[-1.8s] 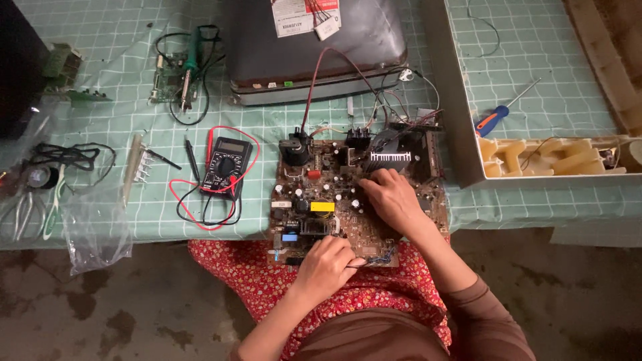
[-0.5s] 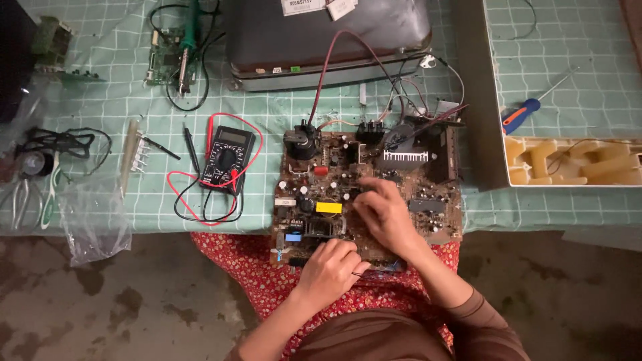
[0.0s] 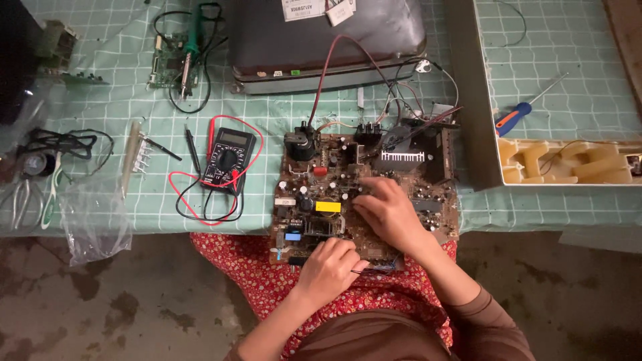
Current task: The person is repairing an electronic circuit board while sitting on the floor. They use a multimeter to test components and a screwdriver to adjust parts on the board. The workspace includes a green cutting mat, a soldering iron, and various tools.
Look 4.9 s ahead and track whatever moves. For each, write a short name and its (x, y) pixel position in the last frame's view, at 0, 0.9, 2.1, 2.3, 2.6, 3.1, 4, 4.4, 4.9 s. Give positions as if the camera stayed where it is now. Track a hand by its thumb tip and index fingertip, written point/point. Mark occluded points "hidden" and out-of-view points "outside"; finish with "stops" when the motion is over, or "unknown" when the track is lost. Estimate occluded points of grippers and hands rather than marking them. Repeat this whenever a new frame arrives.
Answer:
right hand: (356, 206)/(357, 200) (364, 200)/(362, 194) (362, 191)/(360, 190) (342, 191)/(350, 187) (344, 192)/(344, 191) (360, 183)/(361, 178) (362, 183)/(365, 181) (357, 186)/(364, 183) (393, 182)/(391, 182)

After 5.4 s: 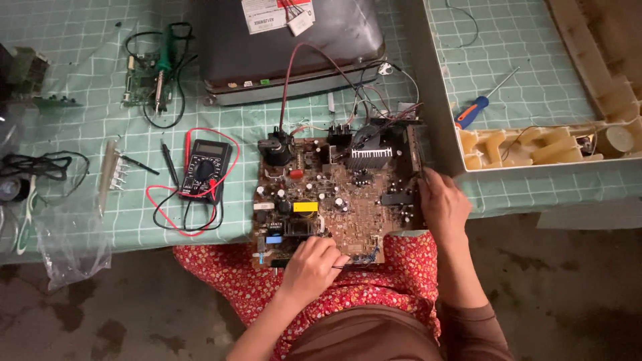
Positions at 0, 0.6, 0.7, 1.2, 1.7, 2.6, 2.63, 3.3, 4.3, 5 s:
thin metal screwdriver: (422, 171) (423, 171) (424, 181) (436, 172) (377, 208) (365, 203) (365, 201) (372, 193) (380, 179) (373, 179)
left hand: (344, 254)/(336, 252) (344, 254)/(337, 253) (344, 253)/(337, 253) (343, 251)/(336, 251) (340, 250)/(340, 244) (361, 245)/(361, 237) (355, 231)/(355, 225) (348, 190)/(345, 190) (337, 185)/(343, 180) (341, 186)/(340, 173)
right hand: (424, 179)/(430, 169) (429, 187)/(433, 175) (425, 192)/(431, 175) (450, 199)/(449, 185) (382, 219)/(379, 210) (380, 218)/(374, 202) (379, 217)/(375, 204) (388, 207)/(382, 199) (396, 187)/(394, 183) (396, 185)/(386, 183)

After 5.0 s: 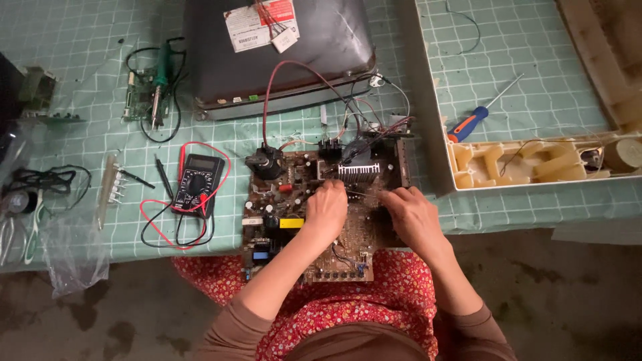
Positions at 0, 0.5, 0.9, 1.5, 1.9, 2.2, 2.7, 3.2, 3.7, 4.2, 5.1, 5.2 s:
thin metal screwdriver: (365, 195) (366, 194) (363, 193) (362, 189) (361, 188) (363, 188) (364, 187) (363, 188) (361, 186) (363, 189) (374, 186) (377, 188)
right hand: (388, 202)/(379, 199) (387, 200)/(379, 198) (388, 201)/(379, 196) (382, 189)/(380, 188) (383, 185)/(380, 186) (381, 184)/(380, 186) (381, 184)/(382, 184) (379, 183)/(381, 184) (381, 183)/(379, 181) (380, 185)/(381, 184) (399, 194)/(389, 190) (402, 198)/(391, 191)

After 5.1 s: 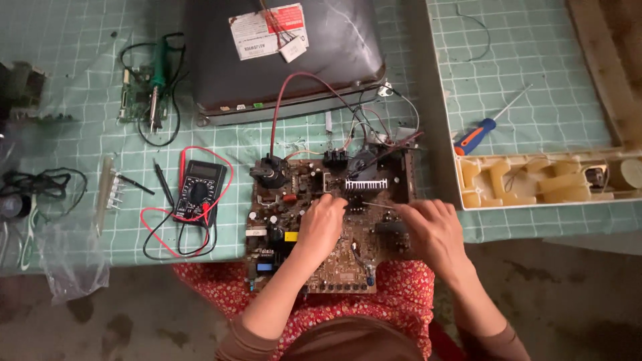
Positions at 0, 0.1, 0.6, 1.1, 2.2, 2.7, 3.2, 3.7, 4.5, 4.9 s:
thin metal screwdriver: (380, 206) (383, 207) (387, 205) (386, 214) (371, 211) (371, 213) (368, 211) (368, 212) (363, 212) (371, 211)
left hand: (341, 210)/(344, 205) (341, 210)/(344, 206) (345, 207)/(341, 206) (353, 210)/(348, 210) (343, 214)/(342, 219) (343, 218)/(346, 215) stops
right hand: (405, 215)/(395, 210) (409, 218)/(397, 212) (415, 216)/(406, 204) (412, 221)/(404, 209) (392, 227)/(387, 216) (392, 227)/(385, 222) (390, 228)/(383, 222) (388, 227)/(389, 227) (383, 226)/(373, 218) (394, 223)/(387, 220)

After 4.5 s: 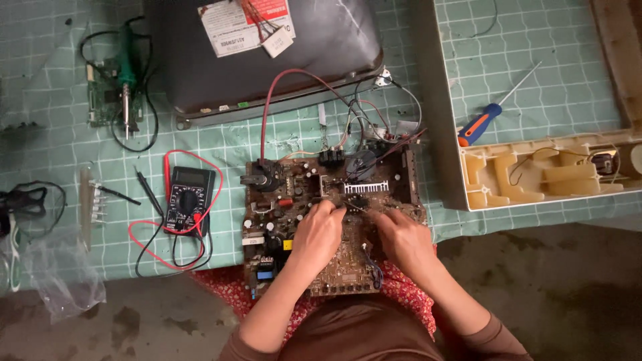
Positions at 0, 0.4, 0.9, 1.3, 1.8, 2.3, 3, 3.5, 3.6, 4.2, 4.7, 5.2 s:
right hand: (381, 223)/(371, 215) (393, 221)/(387, 217) (395, 222)/(387, 217) (387, 229)/(375, 218) (394, 233)/(378, 219) (382, 231)/(371, 220) (392, 234)/(373, 217) (382, 234)/(372, 222) stops

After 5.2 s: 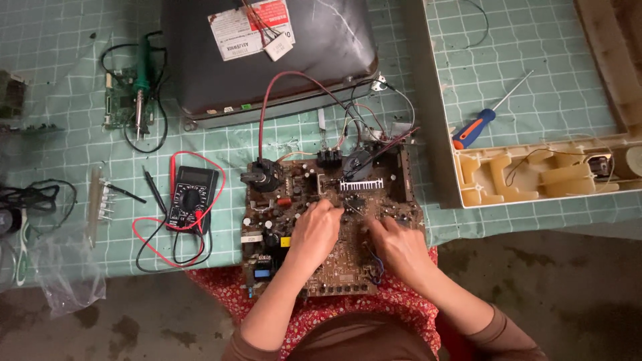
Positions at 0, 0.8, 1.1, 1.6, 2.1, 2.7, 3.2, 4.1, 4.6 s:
thin metal screwdriver: (359, 213) (356, 209) (365, 212) (360, 211) (354, 207) (361, 210) (363, 210) (373, 206) (377, 206)
left hand: (335, 215)/(340, 213) (335, 215)/(341, 214) (334, 214)/(340, 214) (333, 217)/(339, 212) (337, 216)/(343, 212) (339, 216)/(344, 214) (338, 210)/(338, 205) (354, 200)/(344, 202) (348, 205)/(345, 202)
right hand: (381, 229)/(373, 223) (369, 224)/(364, 216) (382, 227)/(375, 218) (377, 227)/(372, 223) (370, 220)/(363, 212) (373, 223)/(376, 217) (379, 229)/(373, 216) (395, 220)/(389, 214) (395, 218)/(390, 213)

